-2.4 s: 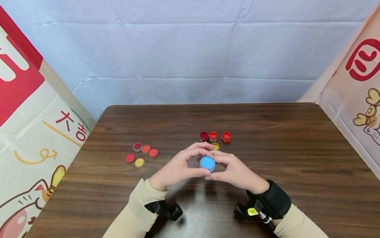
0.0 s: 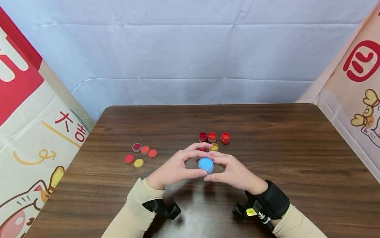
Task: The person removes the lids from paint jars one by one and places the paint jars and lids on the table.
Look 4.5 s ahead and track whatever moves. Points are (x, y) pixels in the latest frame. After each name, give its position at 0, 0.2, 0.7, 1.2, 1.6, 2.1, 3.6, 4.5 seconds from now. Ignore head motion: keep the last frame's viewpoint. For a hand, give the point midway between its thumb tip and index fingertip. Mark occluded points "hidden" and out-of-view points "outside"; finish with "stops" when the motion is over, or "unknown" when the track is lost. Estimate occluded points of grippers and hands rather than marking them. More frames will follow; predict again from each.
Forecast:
blue paint jar: (207, 170) (207, 170) (207, 170) (207, 170) (207, 170) (207, 171) (212, 156) (234, 148)
blue jar lid: (206, 164) (206, 165) (206, 164) (205, 165) (206, 164) (206, 165) (165, 146) (151, 167)
left hand: (214, 166) (214, 167) (214, 165) (213, 167) (214, 165) (213, 168) (173, 148) (158, 166)
right hand: (206, 171) (206, 171) (207, 172) (206, 172) (207, 171) (206, 173) (214, 163) (237, 154)

